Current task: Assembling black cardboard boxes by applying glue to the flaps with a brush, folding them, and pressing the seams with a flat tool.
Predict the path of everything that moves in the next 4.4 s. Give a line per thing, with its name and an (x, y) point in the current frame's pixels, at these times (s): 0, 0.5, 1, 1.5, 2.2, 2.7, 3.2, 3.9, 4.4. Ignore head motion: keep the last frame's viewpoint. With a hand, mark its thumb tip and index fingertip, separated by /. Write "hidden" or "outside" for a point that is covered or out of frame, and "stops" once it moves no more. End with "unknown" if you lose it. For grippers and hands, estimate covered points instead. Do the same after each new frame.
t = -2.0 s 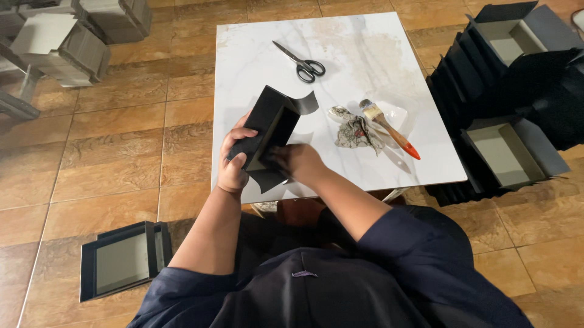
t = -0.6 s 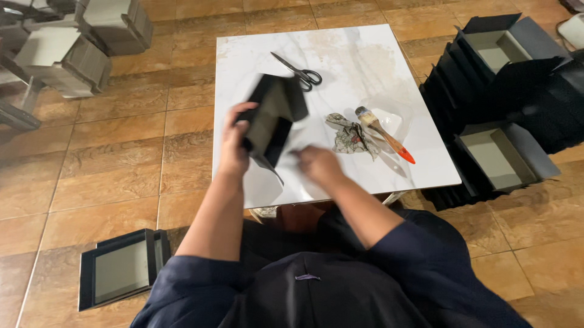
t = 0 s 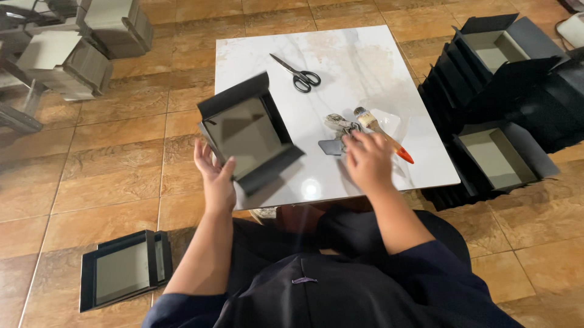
black cardboard box with flaps: (248, 133) (265, 132) (277, 138) (279, 142) (280, 141) (278, 141) stops
brush with orange-tipped handle: (383, 134) (385, 125) (412, 101) (439, 105) (287, 166) (288, 168) (280, 165) (291, 157) (302, 157)
left hand: (232, 163)/(196, 146) (262, 162)/(237, 143) (267, 169)/(248, 149) (265, 170)/(247, 146) (258, 165)/(248, 143) stops
right hand: (350, 148)/(343, 138) (396, 144)/(395, 134) (417, 92)/(429, 86) (449, 101)/(464, 96) (275, 172)/(275, 165) (280, 167)/(279, 169) (271, 166)/(268, 166) (282, 158)/(281, 155) (291, 159)/(291, 155)

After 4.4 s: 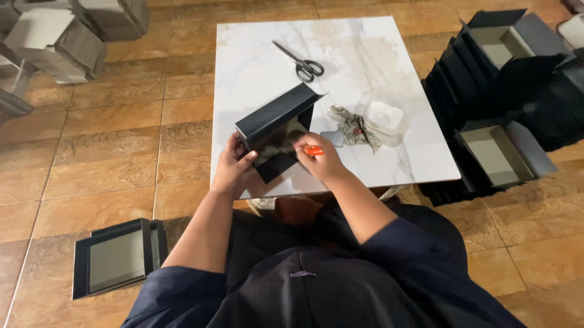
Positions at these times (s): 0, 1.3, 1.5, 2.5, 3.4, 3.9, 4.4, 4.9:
brush with orange-tipped handle: (305, 148) (423, 88) (410, 91) (315, 130) (310, 135) (311, 134) (280, 168) (285, 141)
right hand: (294, 149)/(294, 145) (418, 78)/(441, 71) (407, 82)/(431, 75) (306, 129)/(308, 130) (303, 134)/(304, 136) (304, 134)/(307, 131) (273, 174)/(272, 166) (282, 151)/(281, 140)

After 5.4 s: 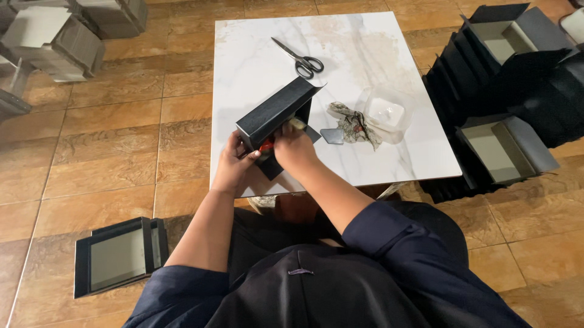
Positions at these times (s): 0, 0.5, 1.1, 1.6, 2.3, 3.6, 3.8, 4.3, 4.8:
black cardboard box with flaps: (277, 123) (277, 124) (278, 126) (278, 126) (277, 126) (261, 121) (261, 128) (264, 134) (264, 134)
brush with orange-tipped handle: (282, 135) (294, 147) (289, 144) (306, 140) (298, 140) (392, 123) (385, 125) stops
crumpled stained rag: (353, 124) (353, 124) (353, 124) (353, 124) (353, 124) (353, 124) (353, 124) (353, 124) (356, 141)
left hand: (264, 154)/(250, 130) (262, 154)/(248, 131) (264, 155)/(250, 132) (264, 154)/(249, 129) (262, 154)/(247, 129) (249, 146)/(228, 138) (255, 151)/(245, 150) (268, 172)/(257, 174) (325, 142)/(278, 115)
right hand: (275, 139)/(278, 135) (289, 151)/(286, 142) (283, 147)/(278, 148) (301, 141)/(297, 140) (294, 139)/(290, 137) (412, 131)/(398, 124) (399, 131)/(390, 132) (356, 133)/(354, 130) (359, 156)/(364, 158)

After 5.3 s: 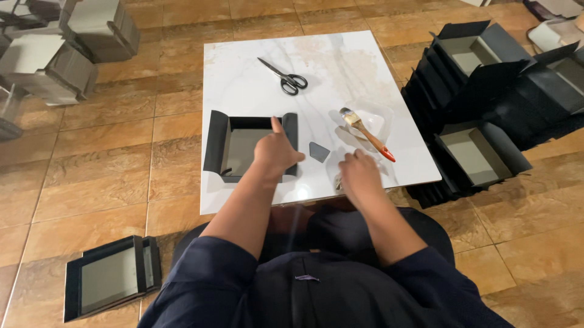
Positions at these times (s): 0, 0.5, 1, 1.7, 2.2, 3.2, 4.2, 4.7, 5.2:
crumpled stained rag: (340, 180) (322, 176) (286, 172) (277, 152) (276, 126) (278, 117) (279, 118) (285, 120) (275, 123)
left hand: (306, 156)/(273, 123) (270, 154)/(260, 162) (277, 157)/(262, 161) (269, 151)/(264, 160) (276, 158)/(263, 161) stops
right hand: (346, 174)/(344, 175) (315, 180)/(321, 170) (289, 171)/(284, 171) (280, 153)/(283, 155) (281, 125)/(284, 130) (277, 121)/(276, 116) (278, 116)/(280, 114) (289, 119)/(283, 119) (280, 123)/(275, 123)

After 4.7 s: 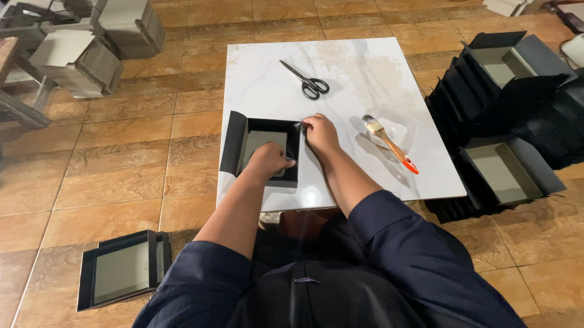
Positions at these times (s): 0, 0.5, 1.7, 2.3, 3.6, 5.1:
crumpled stained rag: (305, 126) (295, 128) hidden (298, 125) (298, 181) hidden
left hand: (293, 163)/(283, 166) (293, 163)/(282, 166) (285, 171)/(283, 147) (282, 172)/(283, 151) stops
right hand: (308, 124)/(302, 124) (300, 128)/(294, 128) (298, 149)/(297, 154) (298, 124)/(294, 125) (296, 181)/(297, 184) (298, 175)/(299, 178)

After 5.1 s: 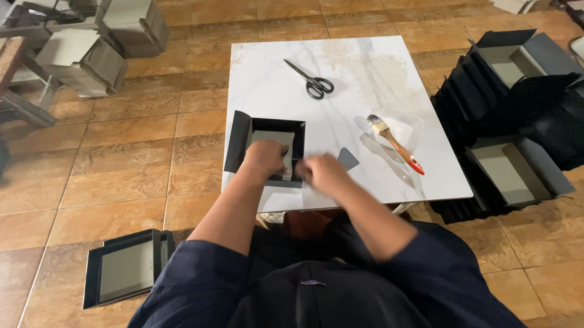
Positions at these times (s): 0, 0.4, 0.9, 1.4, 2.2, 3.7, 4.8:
left hand: (285, 172)/(284, 153) (287, 173)/(284, 156) (290, 172)/(282, 154) (289, 172)/(287, 151) (289, 170)/(285, 150) (289, 171)/(287, 148) (317, 210)/(305, 219)
right hand: (302, 174)/(303, 177) (302, 129)/(299, 131) (302, 179)/(301, 185) (303, 139)/(300, 143) (305, 146)/(299, 149) (306, 151)/(300, 152) (311, 225)/(307, 210)

